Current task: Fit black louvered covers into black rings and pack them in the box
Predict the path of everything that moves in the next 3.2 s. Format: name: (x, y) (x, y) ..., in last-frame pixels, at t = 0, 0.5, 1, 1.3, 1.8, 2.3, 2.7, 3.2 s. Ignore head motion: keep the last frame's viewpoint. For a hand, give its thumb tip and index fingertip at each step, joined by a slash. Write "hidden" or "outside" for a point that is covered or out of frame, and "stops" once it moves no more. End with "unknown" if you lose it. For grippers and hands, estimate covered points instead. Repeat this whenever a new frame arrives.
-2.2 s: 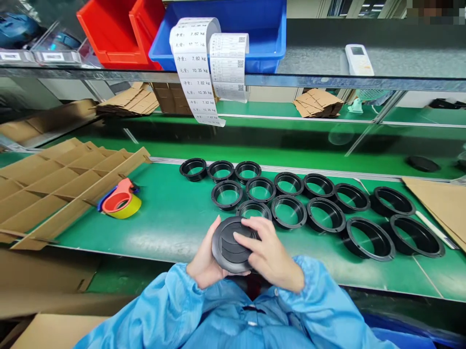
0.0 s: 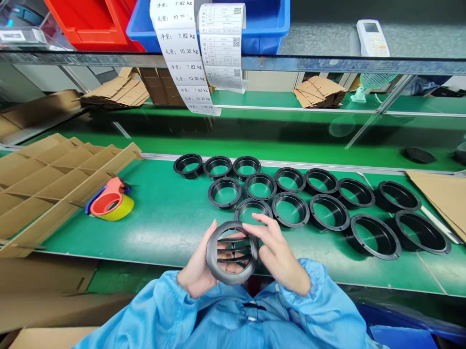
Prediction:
black louvered cover: (232, 253) (237, 260) (247, 230) (230, 234) (213, 245) (207, 269) (213, 256) (219, 255)
black plastic ring: (253, 213) (253, 213) (238, 223) (219, 239) hidden hidden hidden hidden
left hand: (217, 224)/(242, 237) (228, 227)/(250, 248) (237, 227)/(231, 217) (216, 235)/(216, 230) (195, 252)/(198, 249) (190, 276)/(196, 260) (190, 248)/(190, 259) (206, 255)/(195, 259)
right hand: (255, 253)/(242, 233) (233, 310)/(231, 234) (248, 243)/(249, 206) (229, 254)/(230, 214) (217, 262)/(210, 226) (211, 277)/(194, 252) (225, 240)/(222, 231) (230, 235)/(224, 236)

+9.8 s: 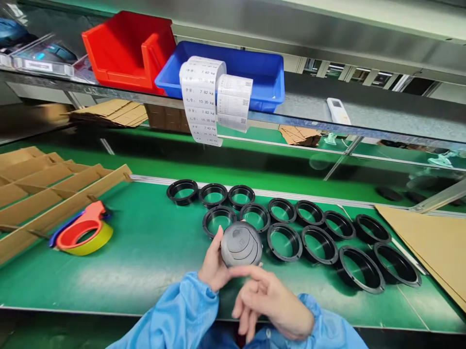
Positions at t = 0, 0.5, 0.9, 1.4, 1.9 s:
black louvered cover: (241, 246) (246, 273) (249, 279) (244, 289) (229, 268)
black plastic ring: (218, 221) (218, 221) (218, 221) (218, 221) (216, 253)
left hand: (224, 228)/(243, 227) (237, 241)/(257, 252) (238, 241)/(257, 257) (232, 238)/(240, 265) (208, 256)/(207, 244)
right hand: (245, 288)/(233, 274) (262, 262)/(247, 259) (279, 263)/(253, 256) (235, 325)/(242, 258) (222, 296)/(229, 243)

